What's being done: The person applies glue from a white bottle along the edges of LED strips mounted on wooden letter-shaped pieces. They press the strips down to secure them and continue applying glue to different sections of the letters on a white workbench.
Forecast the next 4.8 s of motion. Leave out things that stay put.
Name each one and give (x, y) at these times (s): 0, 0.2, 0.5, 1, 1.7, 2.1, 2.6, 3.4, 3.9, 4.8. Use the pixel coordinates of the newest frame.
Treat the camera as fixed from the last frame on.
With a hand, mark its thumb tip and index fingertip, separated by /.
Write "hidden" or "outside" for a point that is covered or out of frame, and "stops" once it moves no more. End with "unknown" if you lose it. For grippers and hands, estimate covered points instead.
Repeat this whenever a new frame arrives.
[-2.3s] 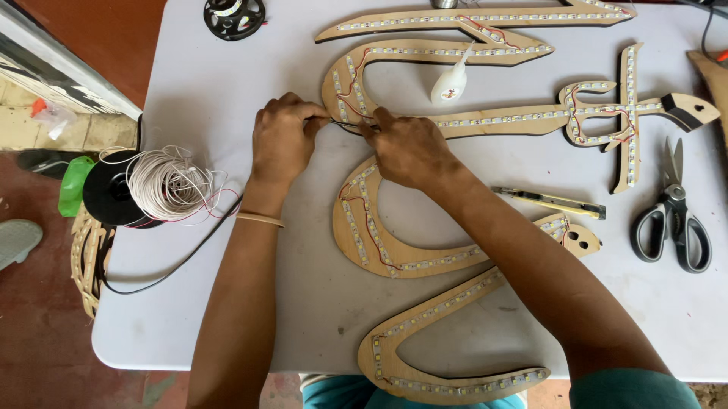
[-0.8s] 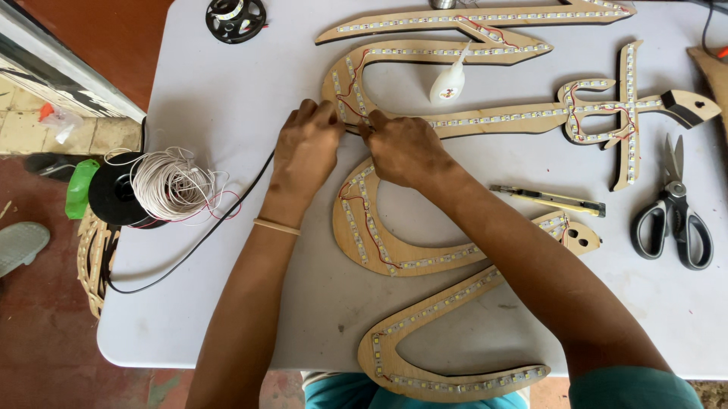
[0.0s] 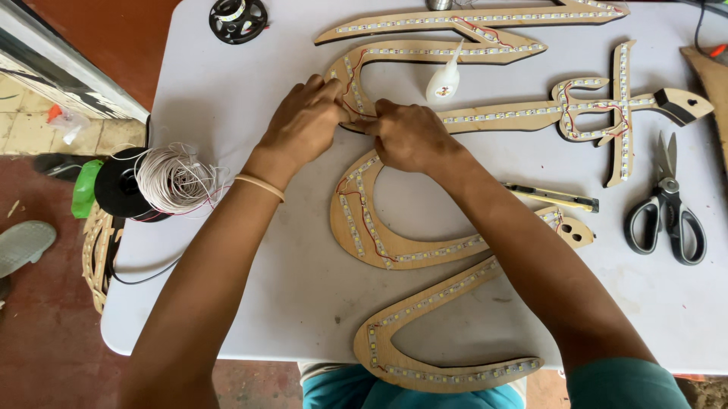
white glue bottle: (442, 83) (442, 83) (442, 83) (442, 83) (438, 82) (421, 134) (403, 132) (405, 128) (409, 111) (437, 104)
black power cable: (173, 264) (168, 269) (174, 266) (188, 254) (192, 250) (190, 252) (190, 250) (192, 249) (204, 239) (214, 229)
left hand: (330, 115)/(337, 129) (330, 123)/(340, 129) (334, 125)/(338, 131) (329, 128)/(337, 132) (334, 126)/(338, 127) (342, 131)/(339, 134) (343, 130)/(339, 134) (337, 126)/(341, 129) (335, 128)/(339, 130) (333, 132)/(343, 132)
right hand: (380, 140)/(376, 140) (394, 135)/(379, 126) (443, 132)/(425, 118) (461, 89)/(484, 61) (423, 88)/(435, 59) (412, 146)/(407, 124) (398, 144)/(397, 123) (400, 138)/(401, 120) (404, 120)/(401, 106) (426, 116)/(425, 101)

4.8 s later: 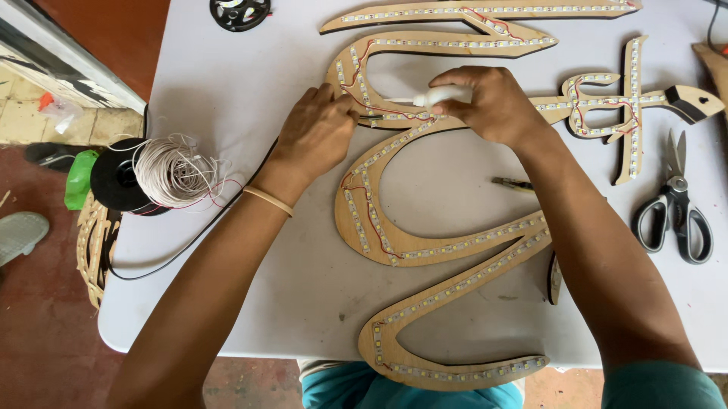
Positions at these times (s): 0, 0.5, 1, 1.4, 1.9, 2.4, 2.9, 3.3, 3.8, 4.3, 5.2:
white glue bottle: (445, 95) (453, 118) (443, 117) (439, 109) (432, 104) (434, 104) (508, 113) (578, 144) (584, 150) (484, 133) (409, 95)
black power cable: (213, 223) (216, 217) (138, 277) (141, 277) (142, 276) (143, 275) (135, 279) (121, 270) (123, 257) (131, 280) (212, 217)
left hand: (336, 124)/(346, 123) (350, 121)/(366, 123) (351, 117)/(372, 120) (350, 121)/(375, 110) (351, 121)/(376, 111) (350, 121)/(374, 112) (360, 118)/(372, 115) (345, 124)/(371, 115) (355, 118)/(374, 114) (355, 118)/(375, 119) (357, 128)/(376, 112)
right hand: (434, 109)/(432, 92) (444, 132)/(439, 108) (437, 127)/(429, 106) (431, 117)/(425, 104) (433, 112)/(423, 93) (433, 112)/(423, 92) (494, 122)/(494, 98) (566, 155)/(572, 127) (577, 160)/(591, 130) (476, 146)/(483, 117) (403, 101)/(412, 82)

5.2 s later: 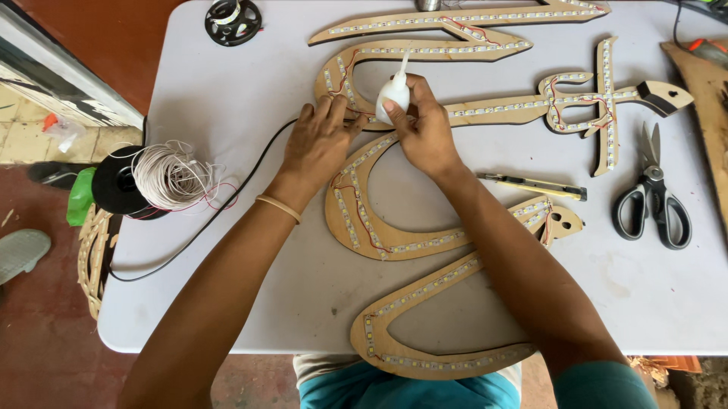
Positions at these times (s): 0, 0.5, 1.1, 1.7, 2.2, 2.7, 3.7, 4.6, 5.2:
white glue bottle: (394, 98) (394, 101) (392, 103) (394, 103) (394, 104) (391, 105) (384, 91) (373, 83) (370, 79)
black power cable: (210, 219) (219, 213) (221, 213) (216, 216) (208, 221) (204, 223) (196, 216) stops
left hand: (347, 132)/(364, 116) (349, 128)/(368, 118) (346, 128)/(366, 121) (339, 130)/(364, 123) (320, 119)/(326, 114) (320, 114)/(322, 105) (321, 117)/(302, 98) (318, 117)/(300, 96) (315, 118)/(301, 95)
right hand: (387, 103)/(395, 85) (387, 108)/(395, 87) (387, 110)/(395, 88) (389, 110)/(395, 89) (388, 110)/(395, 91) (385, 113)/(393, 91) (376, 90)/(366, 88) (368, 91)/(358, 83) (371, 92)/(354, 79)

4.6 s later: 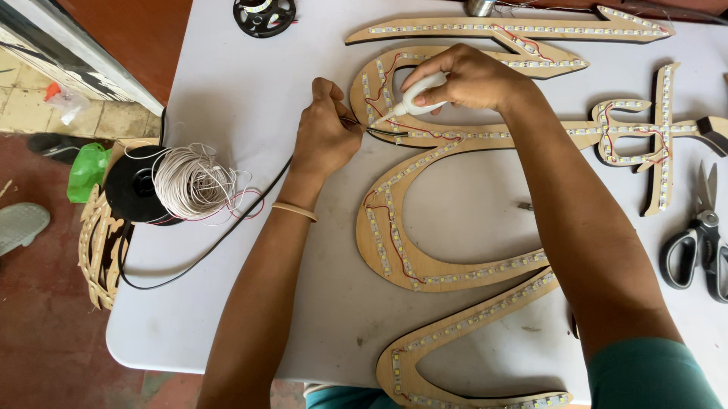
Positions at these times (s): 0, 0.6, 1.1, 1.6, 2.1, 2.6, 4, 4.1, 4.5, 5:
white glue bottle: (422, 94) (420, 91) (449, 85) (544, 99) (632, 161) (654, 159) (681, 158) (691, 159) (701, 160) (714, 162)
black power cable: (229, 229) (227, 232) (228, 233) (233, 232) (234, 233) (237, 236) (283, 199) stops
left hand: (356, 125)/(339, 102) (353, 127)/(340, 100) (356, 128)/(341, 100) (358, 124)/(341, 100) (364, 123)/(343, 101) (366, 124)/(346, 99) (566, 284)/(564, 264) (585, 290)/(587, 275) (610, 310)/(624, 264) (599, 325)/(617, 281)
right hand: (416, 103)/(404, 92) (419, 105)/(401, 89) (445, 90)/(430, 76) (547, 101)/(549, 75) (645, 166)/(641, 136) (660, 162)/(667, 140) (662, 164)/(693, 147) (673, 165)/(703, 145) (682, 165)/(716, 146) (695, 167)/outside

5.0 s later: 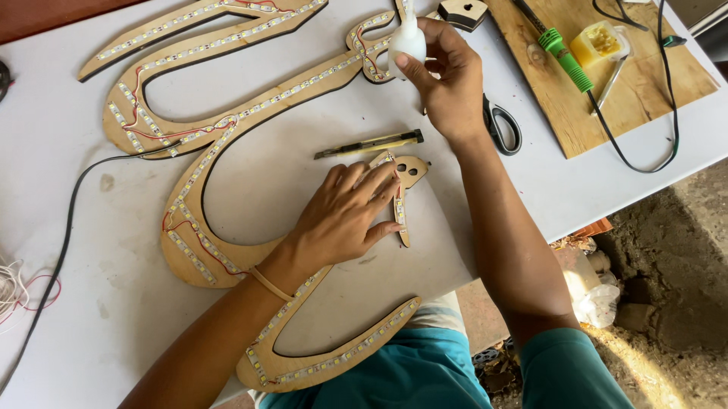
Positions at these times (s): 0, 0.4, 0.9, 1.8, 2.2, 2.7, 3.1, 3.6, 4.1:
white glue bottle: (406, 47) (435, 100) (474, 182) (457, 185) (454, 185) (453, 184) (466, 187) (471, 186) (476, 186)
left hand: (401, 228)/(395, 184) (397, 226)/(410, 185) (397, 226)/(412, 189) (392, 232)/(408, 197) stops
right hand: (395, 57)/(408, 26) (427, 113)/(435, 85) (463, 189)/(459, 160) (455, 193)/(448, 169) (456, 195)/(448, 171) (458, 195)/(447, 172) (461, 196)/(454, 169) (464, 193)/(458, 167) (468, 193)/(461, 165)

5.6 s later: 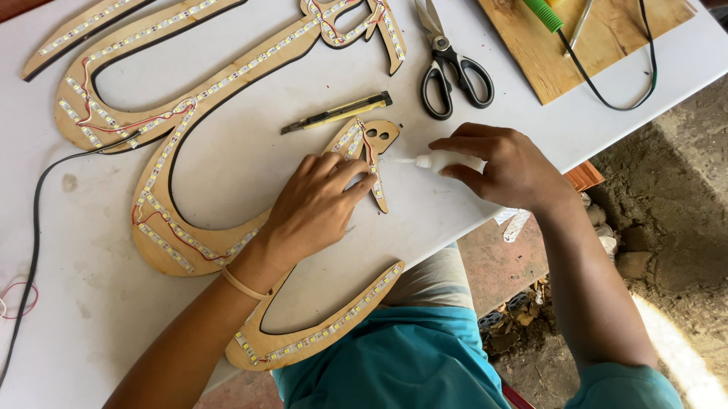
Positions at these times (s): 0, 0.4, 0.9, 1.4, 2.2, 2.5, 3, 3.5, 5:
white glue bottle: (448, 162) (441, 165) (436, 170) (435, 172) (451, 185) (448, 190) (446, 192) (444, 194) (439, 218)
left hand: (355, 193)/(374, 181) (338, 195)/(371, 177) (337, 193)/(374, 178) (336, 194)/(374, 177) (364, 192)/(370, 179) (370, 191)/(370, 179) (369, 190)/(369, 178) (369, 191)/(369, 179) (374, 283)/(390, 273)
right hand: (438, 169)/(424, 142) (432, 172)/(421, 147) (431, 177)/(421, 154) (433, 179)/(422, 155) (443, 193)/(430, 167) (441, 198)/(426, 174) (439, 200)/(425, 176) (439, 204)/(426, 180) (440, 230)/(414, 218)

